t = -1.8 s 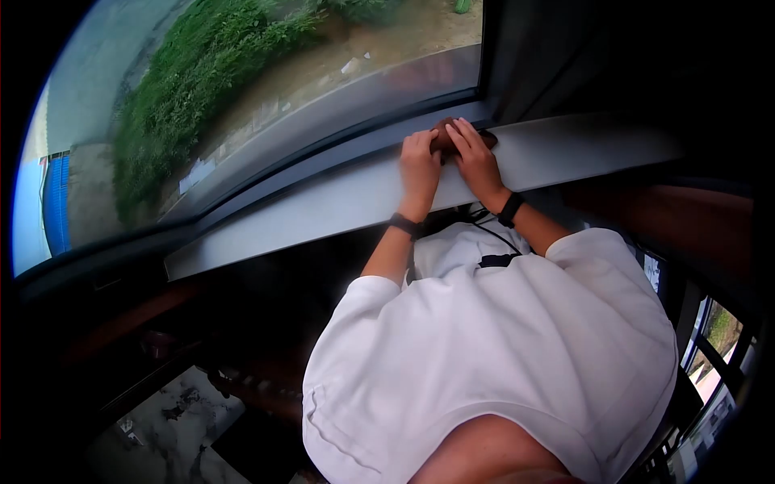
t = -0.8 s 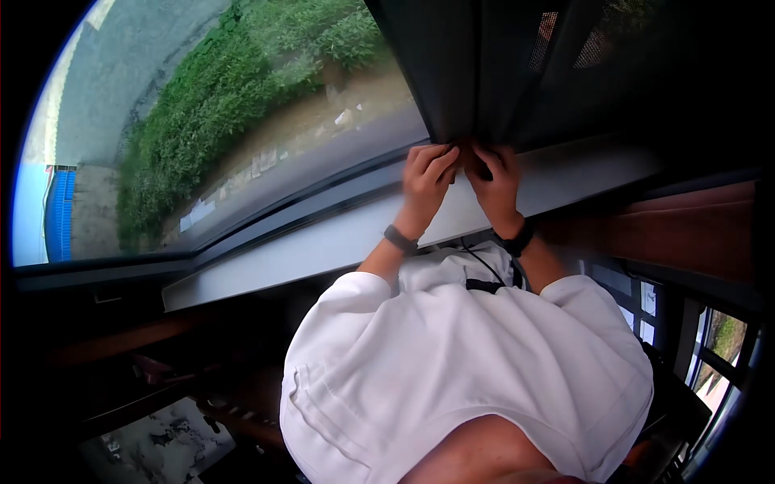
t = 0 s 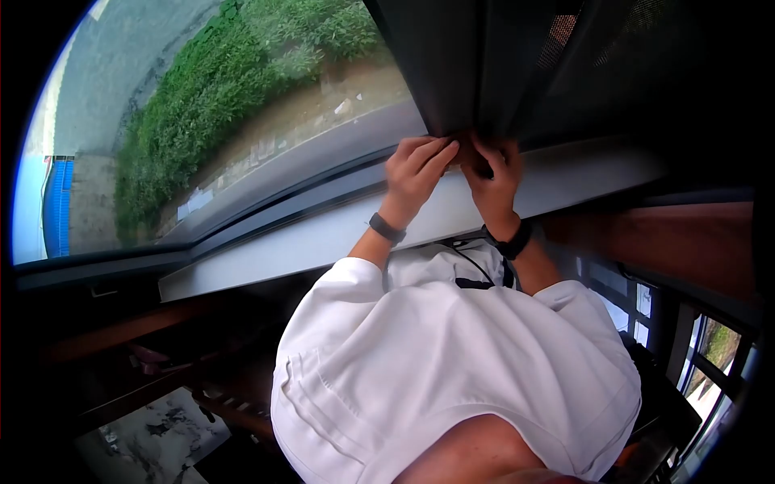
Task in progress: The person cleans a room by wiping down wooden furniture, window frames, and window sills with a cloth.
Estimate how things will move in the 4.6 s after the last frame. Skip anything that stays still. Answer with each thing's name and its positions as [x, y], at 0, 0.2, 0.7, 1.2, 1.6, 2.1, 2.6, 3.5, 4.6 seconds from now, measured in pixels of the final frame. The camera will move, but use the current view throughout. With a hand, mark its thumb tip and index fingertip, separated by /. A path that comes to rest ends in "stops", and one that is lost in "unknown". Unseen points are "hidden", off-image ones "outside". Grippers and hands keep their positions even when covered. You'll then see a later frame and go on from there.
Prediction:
brown cloth: [467, 149] [459, 165] [378, 240] [356, 229] [305, 249] [298, 210] [270, 221] [204, 222] [143, 216]
left hand: [444, 159]/[455, 141] [438, 173]/[445, 155] [371, 242]/[369, 228] [351, 233]/[349, 218] [301, 253]/[297, 239] [292, 213]/[289, 200] [267, 226]/[263, 214] [212, 224]/[193, 218] [152, 212]/[134, 217]
right hand: [463, 157]/[470, 135] [455, 172]/[460, 151] [388, 242]/[375, 224] [363, 233]/[355, 214] [312, 256]/[303, 239] [305, 216]/[297, 196] [277, 225]/[267, 210] [218, 228]/[189, 216] [157, 216]/[126, 219]

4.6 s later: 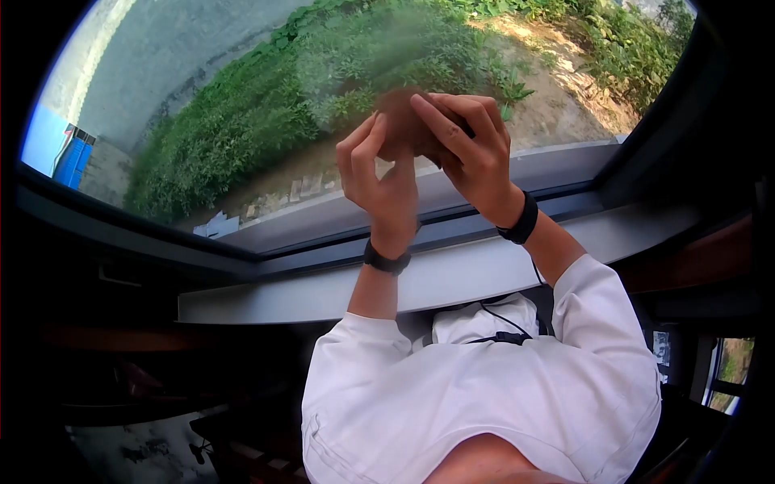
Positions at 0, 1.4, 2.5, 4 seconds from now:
brown cloth: [406, 125] [466, 164] [381, 217] [303, 260]
left hand: [397, 135]/[382, 119] [457, 174]/[452, 157] [370, 221]/[361, 210] [299, 264]/[295, 255]
right hand: [425, 140]/[415, 101] [481, 173]/[470, 148] [396, 219]/[378, 201] [314, 266]/[301, 250]

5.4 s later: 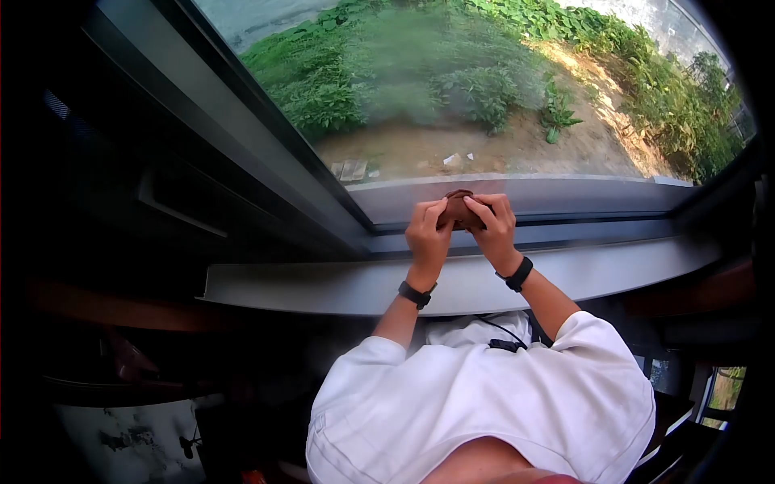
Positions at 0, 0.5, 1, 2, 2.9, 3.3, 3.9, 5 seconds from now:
brown cloth: [460, 211] [420, 156] [475, 198] [403, 212] [358, 244] [392, 225] [441, 279] [490, 273]
left hand: [448, 213]/[447, 198] [407, 163]/[397, 140] [460, 201]/[462, 183] [394, 221]/[385, 202] [353, 252]/[344, 239] [387, 232]/[378, 216] [437, 283]/[429, 274] [481, 275]/[482, 259]
right hand: [470, 218]/[468, 198] [438, 173]/[432, 138] [482, 205]/[484, 184] [420, 216]/[405, 193] [372, 251]/[356, 226] [413, 236]/[397, 208] [458, 283]/[447, 265] [501, 281]/[500, 258]

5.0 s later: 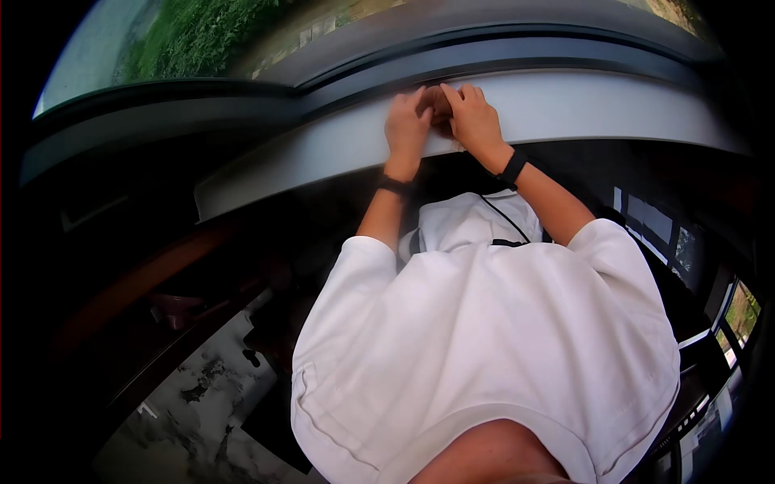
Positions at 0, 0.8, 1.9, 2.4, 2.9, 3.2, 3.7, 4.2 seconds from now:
brown cloth: [437, 105] [414, 107] [380, 107] [333, 126] [332, 165] [308, 157] [334, 159] [275, 168]
left hand: [428, 110]/[424, 91] [405, 111]/[400, 93] [372, 109]/[361, 105] [334, 130]/[327, 126] [328, 168]/[319, 159] [304, 159]/[295, 151] [330, 162]/[321, 156] [271, 170]/[264, 160]
right hand: [454, 114]/[443, 86] [429, 117]/[418, 86] [393, 111]/[379, 91] [339, 129]/[326, 119] [338, 169]/[326, 156] [313, 160]/[298, 148] [346, 161]/[329, 148] [279, 168]/[267, 157]

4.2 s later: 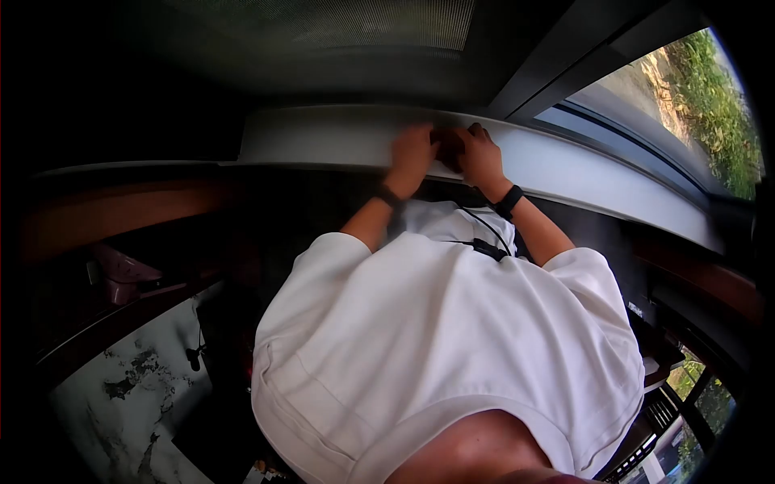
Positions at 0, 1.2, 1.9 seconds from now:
brown cloth: [449, 145] [430, 154] [378, 135]
left hand: [435, 144]/[431, 128] [418, 151]/[415, 140] [366, 132]/[362, 123]
right hand: [461, 149]/[453, 129] [444, 155]/[437, 138] [393, 141]/[384, 120]

